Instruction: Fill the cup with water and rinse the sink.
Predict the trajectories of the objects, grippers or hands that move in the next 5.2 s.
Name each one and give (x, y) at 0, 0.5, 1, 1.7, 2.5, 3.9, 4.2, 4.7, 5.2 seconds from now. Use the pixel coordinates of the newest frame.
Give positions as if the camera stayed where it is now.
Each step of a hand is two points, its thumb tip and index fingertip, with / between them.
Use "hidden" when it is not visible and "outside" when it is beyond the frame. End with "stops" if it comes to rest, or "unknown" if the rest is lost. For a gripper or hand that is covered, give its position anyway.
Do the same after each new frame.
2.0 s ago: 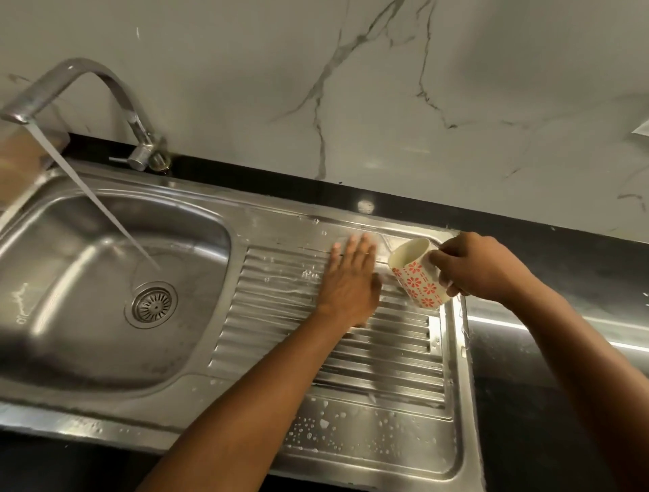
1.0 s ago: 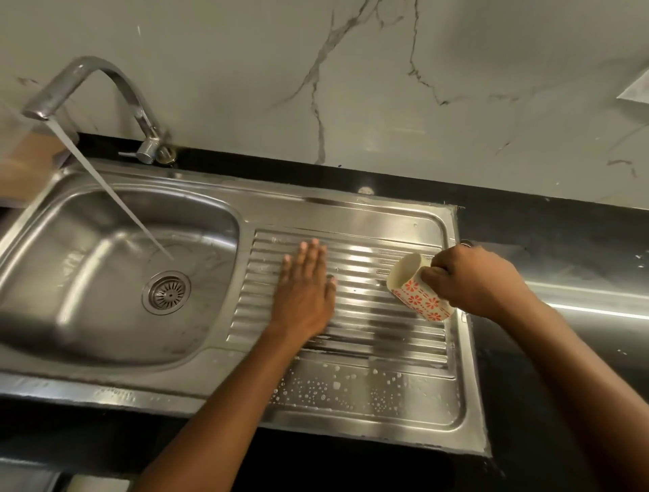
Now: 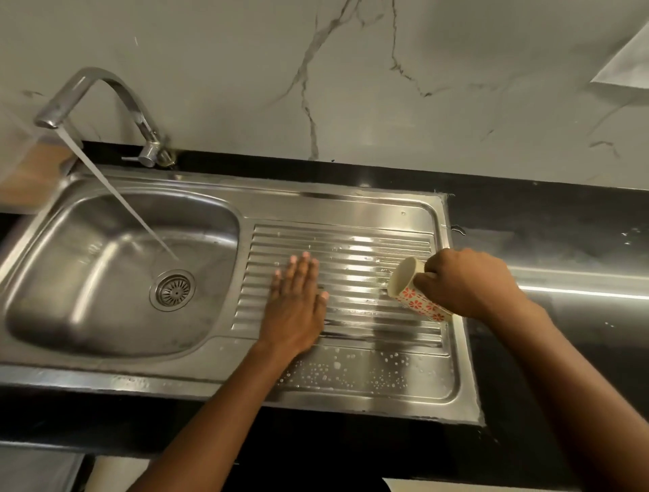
white mug with red flower pattern: (417, 290) (383, 310) (466, 341) (424, 338) (323, 307) (71, 189) (75, 183) (61, 173) (69, 175)
left hand: (323, 287)/(310, 255) (317, 305)/(309, 273) (423, 348)/(427, 309) (333, 330)/(315, 295) (308, 337)/(305, 300) (28, 213)/(44, 231) (24, 207)/(49, 211) (19, 209)/(43, 209) (17, 204)/(42, 205)
right hand: (414, 270)/(432, 280) (390, 294)/(402, 307) (468, 314)/(481, 328) (424, 319)/(448, 339) (324, 310)/(334, 324) (84, 195)/(80, 211) (82, 191)/(88, 201) (79, 182)/(68, 196) (82, 183)/(81, 196)

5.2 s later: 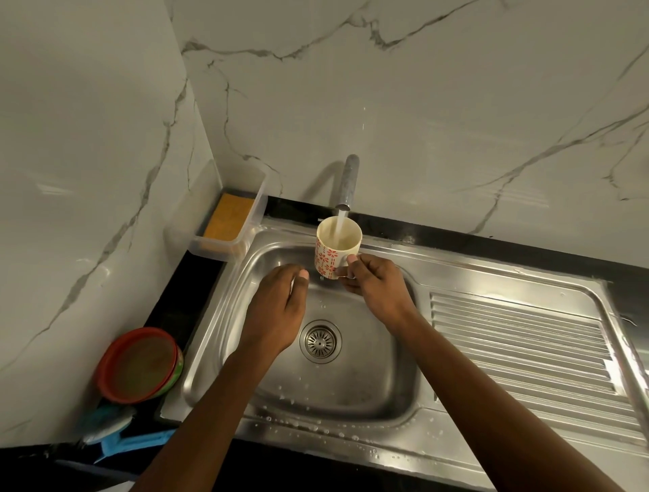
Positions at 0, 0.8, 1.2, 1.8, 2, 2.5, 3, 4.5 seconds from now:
white mug with red flower pattern: (338, 248) (334, 247) (333, 249) (338, 247) (338, 248) (367, 274) (563, 394) outside
left hand: (301, 272)/(304, 270) (300, 270)/(303, 265) (299, 269)/(301, 265) (301, 271)/(303, 267) (302, 273)/(305, 269) (324, 289)/(326, 303) (476, 390)/(468, 373) outside/(632, 435)
right hand: (352, 257)/(341, 266) (348, 256)/(340, 267) (347, 258)/(338, 272) (351, 256)/(342, 268) (351, 257)/(342, 266) (386, 284)/(375, 296) (593, 413)/(584, 436) outside

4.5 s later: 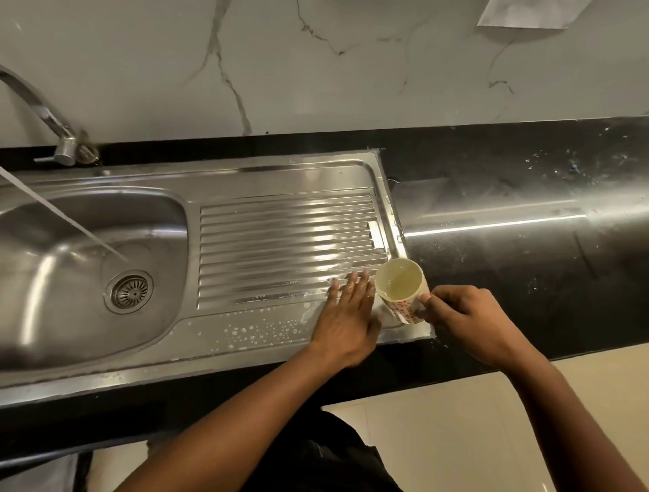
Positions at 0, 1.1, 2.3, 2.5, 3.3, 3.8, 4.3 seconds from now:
white mug with red flower pattern: (404, 290) (381, 296) (319, 293) (331, 300) (253, 311) (235, 321) (326, 317)
left hand: (381, 314)/(372, 278) (362, 333)/(363, 299) (287, 306)/(275, 274) (242, 315)/(229, 283) (216, 346)/(210, 311) (212, 365)/(214, 325) (311, 358)/(315, 321)
right hand: (424, 295)/(417, 308) (397, 292)/(400, 303) (331, 284)/(340, 297) (345, 290)/(352, 301) (262, 298)/(281, 310) (242, 307)/(265, 321) (336, 304)/(350, 322)

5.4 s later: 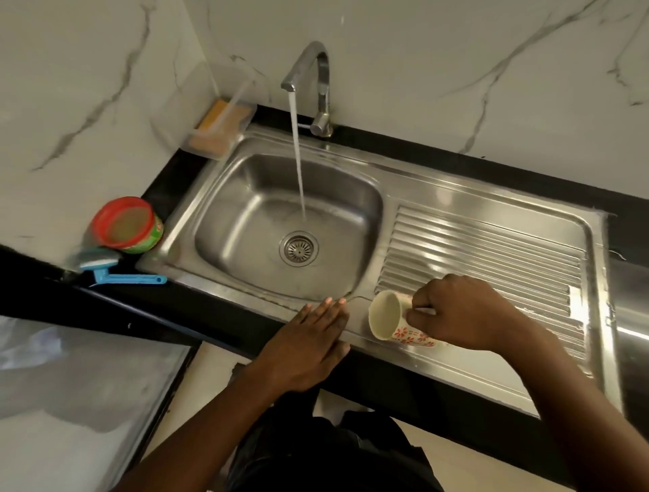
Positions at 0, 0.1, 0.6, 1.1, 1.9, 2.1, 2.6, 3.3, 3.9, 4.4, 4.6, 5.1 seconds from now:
white mug with red flower pattern: (399, 319) (376, 316) (335, 292) (283, 291) (218, 264) (211, 265) (207, 240) (235, 226) (236, 197) (292, 163) (292, 157) (284, 149)
left hand: (346, 344)/(347, 307) (335, 344)/(336, 308) (288, 323)/(291, 289) (273, 326)/(275, 292) (221, 300)/(211, 271) (216, 296)/(210, 270) (185, 268)/(182, 251) (197, 265)/(189, 248) (218, 239)/(211, 212) (223, 220)/(229, 208) (221, 214)/(229, 205) (213, 210)/(222, 203)
right hand: (404, 311)/(416, 317) (376, 308)/(387, 305) (334, 282)/(348, 287) (277, 281)/(292, 273) (212, 253)/(235, 253) (207, 254)/(228, 254) (202, 224)/(226, 229) (229, 210)/(248, 217) (240, 187)/(255, 202) (302, 171)/(293, 182) (301, 167)/(292, 181) (294, 157)/(286, 172)

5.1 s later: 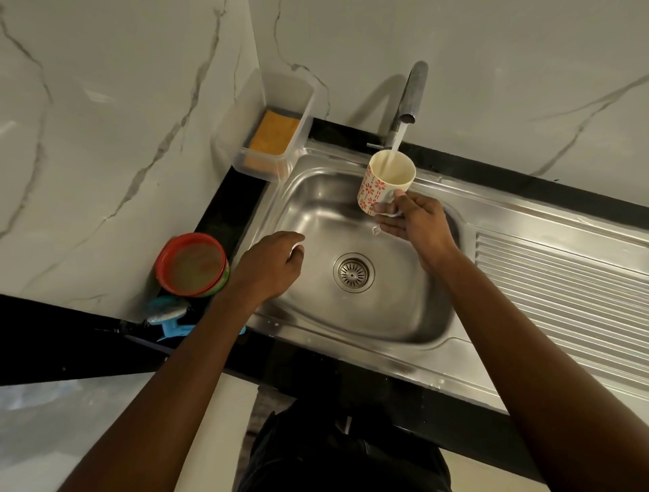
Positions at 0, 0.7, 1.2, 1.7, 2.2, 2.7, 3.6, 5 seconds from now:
white mug with red flower pattern: (385, 184) (384, 179) (387, 174) (388, 172) (379, 202) (339, 301) (419, 347) (621, 424)
left hand: (298, 249)/(300, 238) (311, 250)/(311, 238) (313, 252)/(313, 240) (311, 254)/(312, 242) (297, 282)/(303, 263) (314, 351)/(307, 318) (404, 392)/(392, 340) (535, 453)/(532, 394)
right hand: (399, 194)/(385, 208) (396, 188)/(383, 201) (400, 184)/(387, 196) (401, 181)/(388, 195) (400, 209)/(387, 218) (358, 297)/(367, 308) (438, 340)/(435, 342) (647, 424)/outside

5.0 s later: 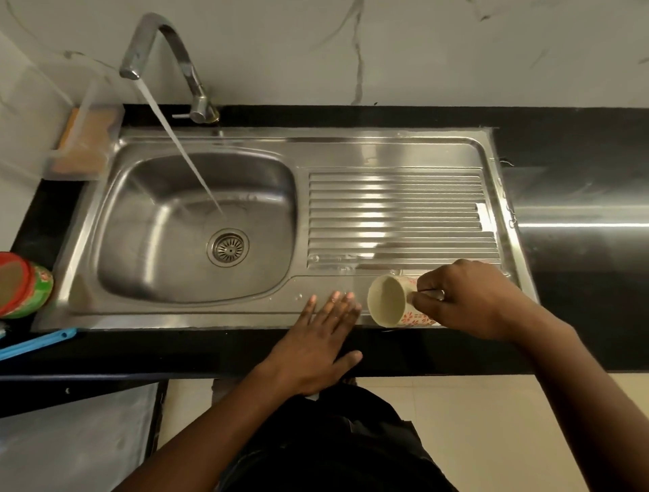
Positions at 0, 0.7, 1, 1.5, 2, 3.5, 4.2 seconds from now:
white mug with red flower pattern: (399, 301) (497, 284) (502, 263) (483, 243) (485, 200) (413, 180) (247, 209)
left hand: (360, 353)/(357, 302) (448, 327)/(441, 282) (479, 303)/(476, 272) (401, 265)/(380, 233) (463, 243)/(456, 214) (318, 178)/(299, 159) (214, 214)/(210, 203)
right hand: (411, 293)/(432, 304) (514, 268)/(510, 284) (512, 244)/(516, 266) (500, 226)/(497, 242) (501, 185)/(494, 204) (431, 164)/(424, 182) (257, 195)/(254, 212)

